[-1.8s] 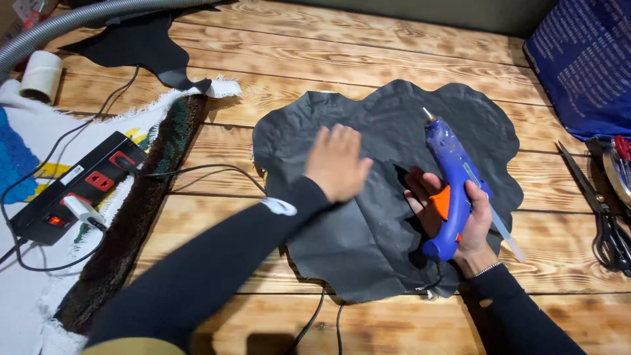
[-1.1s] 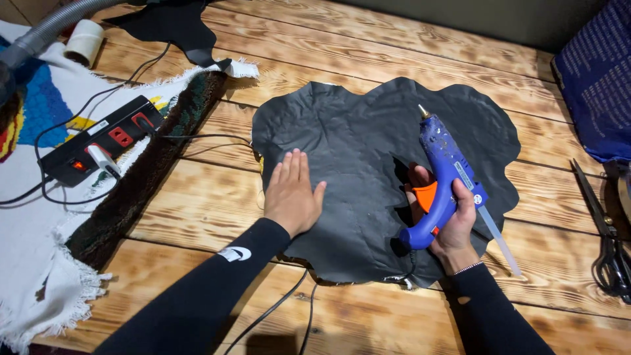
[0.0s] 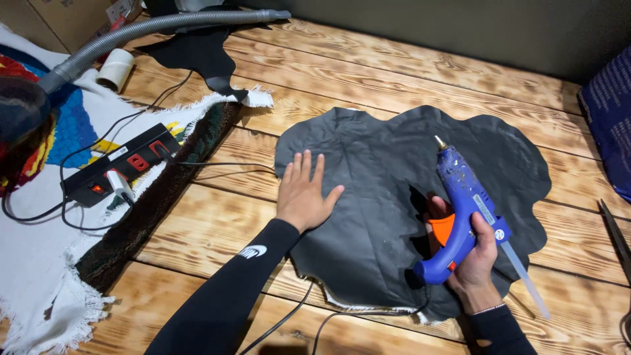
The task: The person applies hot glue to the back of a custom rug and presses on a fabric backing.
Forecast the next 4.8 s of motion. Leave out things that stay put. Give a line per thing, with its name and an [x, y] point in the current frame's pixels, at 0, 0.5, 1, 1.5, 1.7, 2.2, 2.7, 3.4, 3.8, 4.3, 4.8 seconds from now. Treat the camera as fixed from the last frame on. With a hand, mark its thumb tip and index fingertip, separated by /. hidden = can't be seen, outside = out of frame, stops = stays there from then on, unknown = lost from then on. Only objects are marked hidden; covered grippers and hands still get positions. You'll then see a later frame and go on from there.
blue hot glue gun: [465, 199] [461, 194] [465, 194] [465, 193] [467, 190] [467, 189] [469, 183] [469, 188] stops
left hand: [339, 185]/[316, 152] [356, 237]/[359, 202] [382, 224]/[381, 190] [335, 224]/[315, 192] [334, 234]/[307, 197] [338, 178]/[298, 147] [334, 179]/[305, 147] [342, 208]/[317, 171] [370, 182]/[347, 146] [369, 163]/[360, 136] [380, 207]/[374, 173]

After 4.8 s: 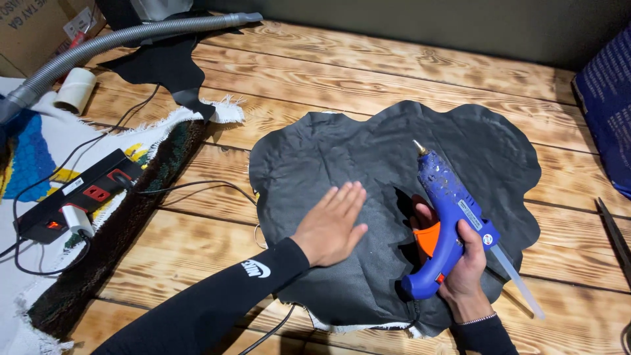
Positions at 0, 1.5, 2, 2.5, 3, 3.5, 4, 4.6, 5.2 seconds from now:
blue hot glue gun: [450, 199] [460, 206] [557, 249] [557, 281] [535, 290] [470, 293] [450, 282] [444, 277] [454, 277]
black scalloped fabric backing: [388, 211] [387, 210] [400, 167] [403, 173] [410, 158] [407, 157] [409, 155] [409, 157] [406, 159]
yellow and white tufted rug: [353, 327] [264, 198] [307, 216] [301, 215] [364, 255] stops
left hand: [360, 221]/[354, 184] [363, 321]/[378, 252] [436, 246]/[415, 194] [379, 310]/[392, 253] [382, 224]/[378, 216] [373, 220]/[372, 218] [374, 215]/[367, 222] [369, 225]/[367, 220] [352, 256]/[367, 230]
right hand: [464, 219]/[425, 202] [475, 226]/[432, 203] [578, 280]/[508, 246] [576, 311]/[506, 279] [552, 330]/[489, 293] [470, 314]/[447, 304] [447, 298]/[433, 304] [443, 292]/[430, 302] [454, 295]/[438, 299]

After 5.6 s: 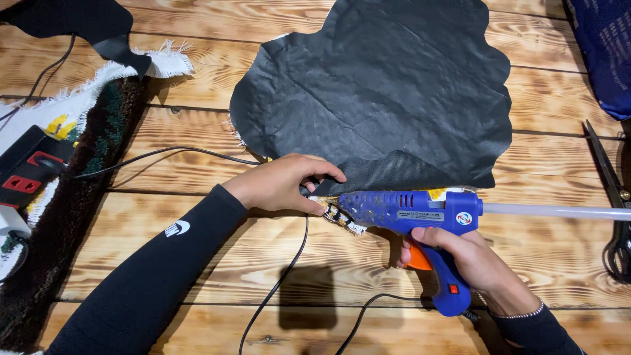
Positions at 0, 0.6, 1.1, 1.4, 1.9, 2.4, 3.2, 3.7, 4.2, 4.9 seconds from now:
blue hot glue gun: [416, 214] [409, 210] [419, 213] [429, 216] [438, 221] [453, 228] [428, 204] [435, 210] [448, 216] [456, 209]
left hand: [325, 215]/[344, 181] [321, 216]/[345, 181] [319, 218]/[346, 180] [320, 220]/[346, 181] [320, 212]/[346, 181] [346, 183]/[346, 176] [349, 171]/[345, 168] [348, 169]/[341, 169] stops
right hand: [418, 231]/[407, 246] [411, 224]/[401, 242] [423, 228]/[415, 246] [432, 232]/[424, 252] [441, 238]/[434, 254] [455, 246]/[452, 267] [433, 221]/[431, 239] [439, 230]/[442, 252] [453, 234]/[459, 259] [460, 227]/[468, 252]

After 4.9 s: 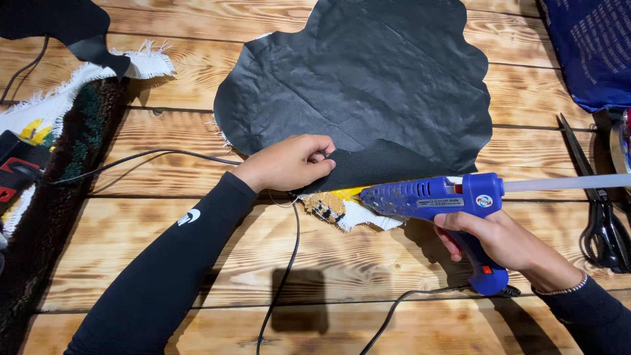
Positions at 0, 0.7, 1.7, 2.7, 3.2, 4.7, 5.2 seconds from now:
blue hot glue gun: [439, 200] [425, 214] [449, 201] [472, 208] [433, 207] [446, 202] [445, 204]
left hand: [335, 166]/[324, 167] [358, 173]/[348, 164] [357, 172]/[345, 164] [361, 170]/[359, 163] [364, 170]/[356, 164] [366, 168]/[361, 167] [367, 164]/[365, 164]
right hand: [443, 218]/[451, 241] [420, 242]/[425, 236] [436, 222]/[445, 213] [457, 228]/[471, 230] [419, 225]/[438, 241] [441, 215]/[456, 244] [440, 219]/[444, 245]

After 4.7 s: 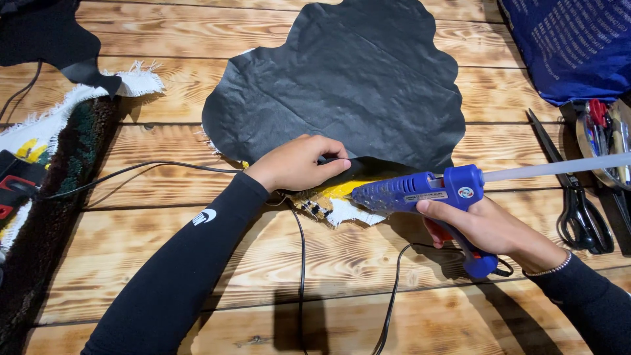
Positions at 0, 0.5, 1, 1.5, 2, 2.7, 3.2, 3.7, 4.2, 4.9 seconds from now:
blue hot glue gun: [424, 193] [423, 195] [410, 192] [426, 194] [439, 196] [449, 206] [465, 205] [474, 204] [478, 199] [483, 203]
right hand: [420, 205]/[436, 232] [419, 209]/[425, 234] [405, 203]/[422, 230] [424, 207]/[440, 235] [439, 209]/[455, 239] [444, 218]/[466, 246] [461, 215]/[479, 247] [469, 213]/[486, 247] [470, 208]/[492, 243] [476, 212]/[497, 251]

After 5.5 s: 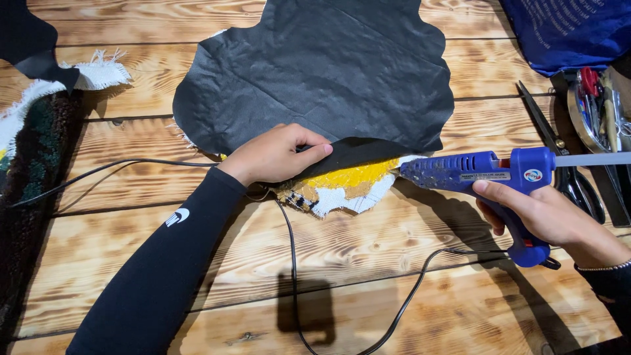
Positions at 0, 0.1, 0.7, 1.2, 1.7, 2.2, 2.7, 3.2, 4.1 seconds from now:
blue hot glue gun: [483, 173] [483, 172] [488, 167] [483, 168] [482, 166] [469, 150] [440, 151] [432, 147] [425, 148]
left hand: [331, 151]/[334, 151] [331, 151]/[335, 152] [329, 151]/[333, 154] [365, 151]/[362, 147] [360, 145]/[358, 141] [362, 143]/[361, 141] [356, 134]/[356, 132] [358, 133]/[355, 127] [351, 135]/[343, 130]
right hand: [474, 183]/[491, 217] [473, 183]/[493, 214] [479, 178]/[494, 214] [480, 181]/[464, 196] [475, 179]/[477, 207] [460, 167]/[491, 197] [431, 174]/[449, 169] [427, 169]/[470, 185] [418, 166]/[434, 192]

